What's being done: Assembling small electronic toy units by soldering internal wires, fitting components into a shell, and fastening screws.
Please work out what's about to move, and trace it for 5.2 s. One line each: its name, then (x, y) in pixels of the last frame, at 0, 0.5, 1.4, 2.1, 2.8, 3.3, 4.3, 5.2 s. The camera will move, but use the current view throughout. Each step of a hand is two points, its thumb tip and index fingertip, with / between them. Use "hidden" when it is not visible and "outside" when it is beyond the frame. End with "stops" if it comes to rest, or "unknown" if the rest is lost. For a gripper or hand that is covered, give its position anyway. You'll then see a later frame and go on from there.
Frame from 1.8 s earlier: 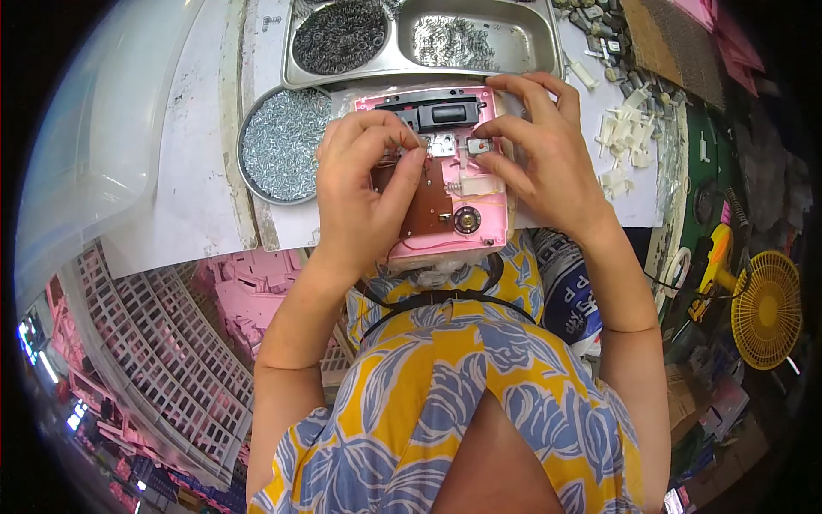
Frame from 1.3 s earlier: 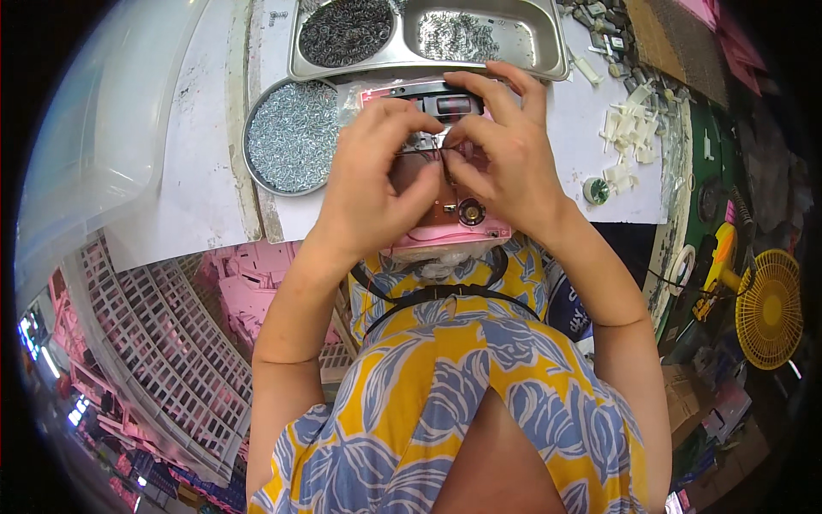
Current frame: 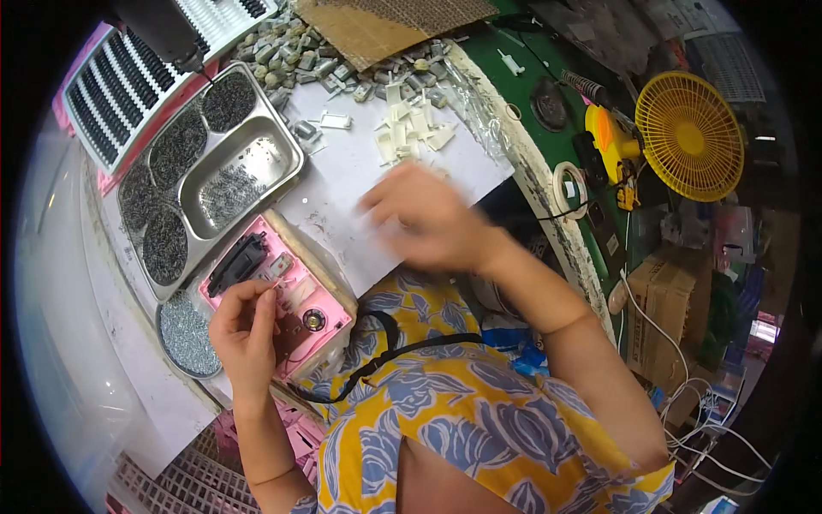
black-handled soldering iron: (614, 111) (526, 135) (285, 249) (357, 282) (342, 293) (348, 286) (348, 283) (335, 282)
left hand: (268, 291)/(270, 286) (263, 287)/(261, 278) (276, 287)/(276, 282) (284, 276)/(275, 271) stops
right hand: (383, 232)/(379, 225) (644, 122)/(641, 128) (288, 282)/(269, 225) (370, 278)/(365, 254) (368, 288)/(356, 269) (383, 274)/(374, 249) (374, 278)/(362, 257) (358, 279)/(350, 260)

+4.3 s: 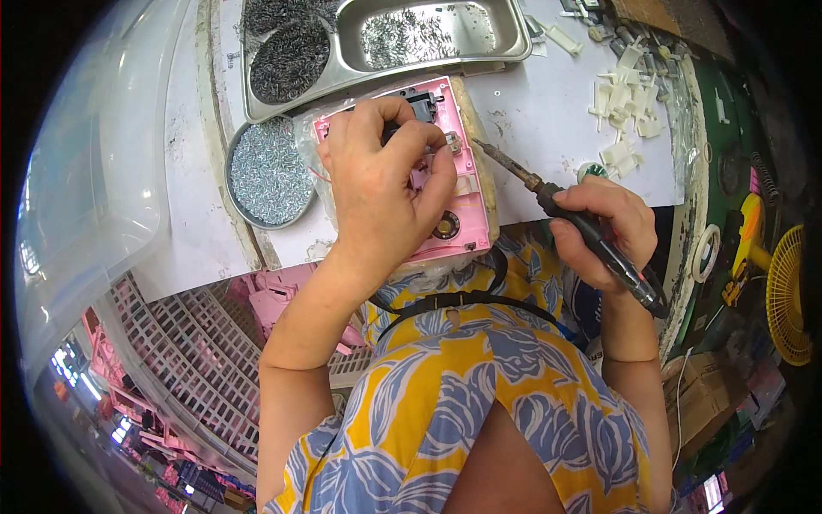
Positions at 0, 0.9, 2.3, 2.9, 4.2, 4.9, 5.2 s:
black-handled soldering iron: (577, 222) (561, 212) (592, 210) (499, 114) (526, 190) (523, 193) (531, 187)
left hand: (442, 155)/(433, 142) (435, 152)/(430, 141) (426, 179)/(387, 139) (398, 152)/(396, 145) (388, 148)/(374, 154) stops
right hand: (551, 221)/(560, 194) (532, 210)/(542, 187) (576, 210)/(588, 183) (462, 161)/(458, 73) (500, 194)/(499, 161) (499, 195)/(489, 172) (505, 190)/(498, 164)

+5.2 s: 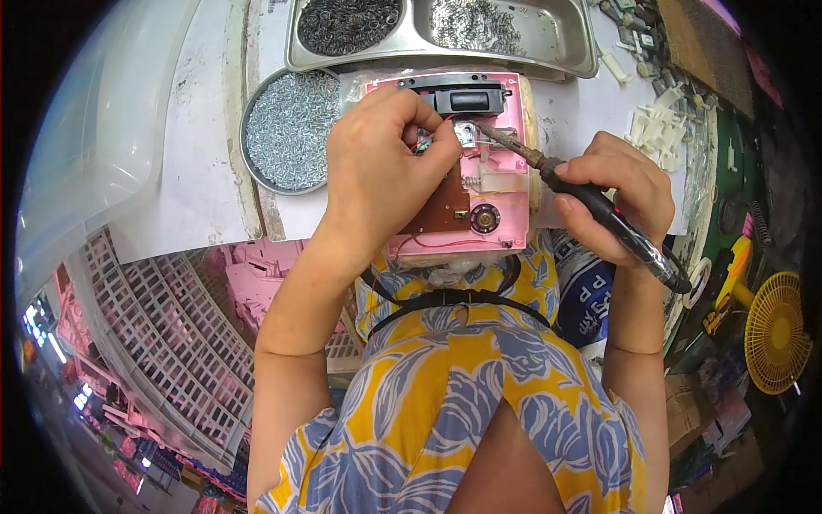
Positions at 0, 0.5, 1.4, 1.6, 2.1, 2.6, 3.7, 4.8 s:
black-handled soldering iron: (587, 198) (576, 188) (602, 209) (620, 215) (631, 206) (652, 219) (598, 265) (636, 257)
left hand: (443, 130)/(426, 136) (441, 127)/(426, 130) (441, 121)/(432, 125) (439, 123)/(430, 127) (436, 125)/(425, 125) (493, 200)/(500, 189) (475, 199)/(489, 190) (473, 205)/(489, 196)
right hand: (559, 195)/(563, 170) (545, 185)/(548, 156) (575, 209)/(589, 175) (599, 219)/(614, 187) (613, 207)/(628, 177) (637, 222)/(654, 194) (577, 266)/(582, 242) (627, 261)/(635, 229)

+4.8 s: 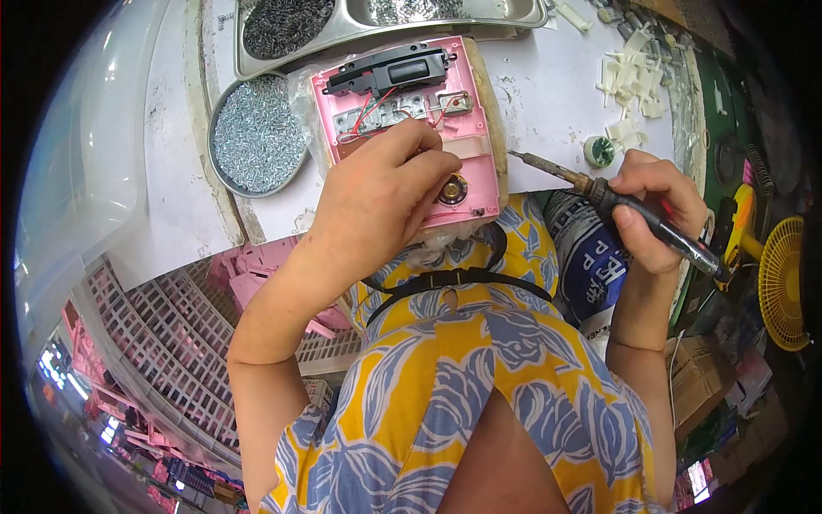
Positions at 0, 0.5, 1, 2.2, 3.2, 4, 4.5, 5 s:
black-handled soldering iron: (622, 208) (581, 217) (584, 217) (600, 202) (584, 222) (655, 231) (768, 264) hidden
left hand: (438, 178)/(452, 165) (429, 177)/(439, 168) (426, 189)/(426, 178) (443, 174)/(455, 161) (441, 189)/(448, 175) (448, 184)/(449, 174) (430, 195)/(443, 181) (374, 155)/(364, 128)
right hand: (612, 214)/(617, 178) (561, 226)/(563, 198) (555, 219)/(554, 194) (585, 208)/(590, 177) (564, 229)/(562, 203) (652, 243)/(656, 208) (774, 241)/(774, 239) (545, 226)/(555, 193)

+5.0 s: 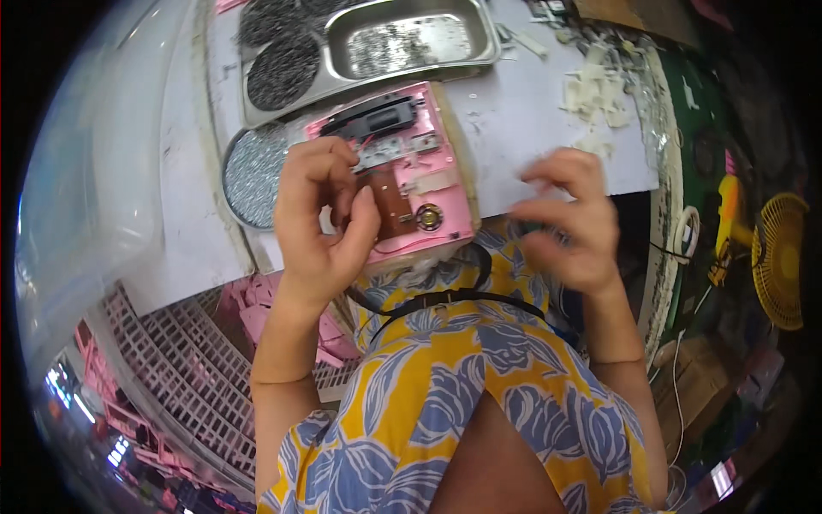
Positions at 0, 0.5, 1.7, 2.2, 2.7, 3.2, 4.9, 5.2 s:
pink plastic cover panel: hidden hidden hidden hidden hidden (452, 135) (374, 176) (374, 176)
left hand: (363, 191)/(351, 170) (430, 172)/(437, 143) (389, 234)/(400, 175) (387, 253)/(406, 191) (394, 249)/(418, 159) (375, 222)/(350, 115) (305, 208)/(291, 188) (273, 181)/(269, 180)
right hand: (517, 240)/(523, 209) (457, 223)/(462, 197) outside unknown

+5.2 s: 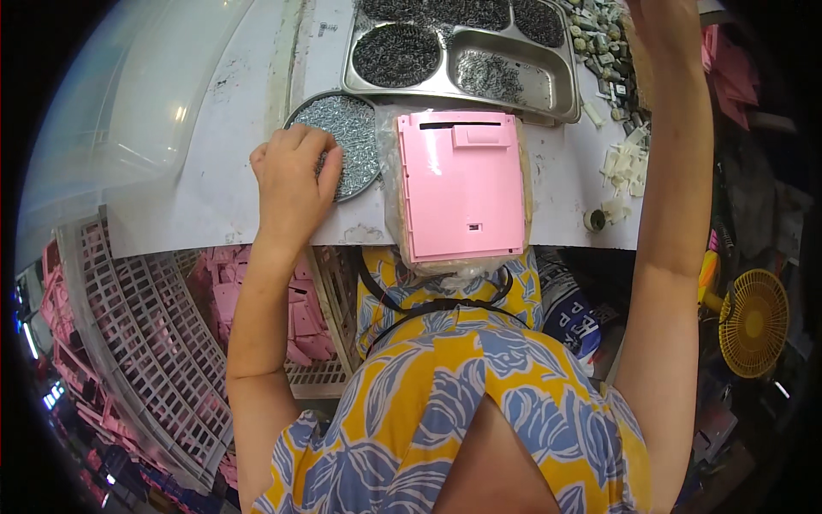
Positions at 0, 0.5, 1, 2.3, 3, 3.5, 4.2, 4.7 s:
gray electric screwdriver: hidden (689, 120) (696, 261) (677, 277) (699, 283) (671, 185) (709, 264) (708, 271)
left hand: (338, 153)/(333, 150) (434, 206)/(435, 200) (480, 248)/(485, 235) (508, 240)/(503, 232) (511, 255)/(509, 243) (348, 149)/(340, 145) (499, 240)/(498, 230) (492, 243)/(497, 226)

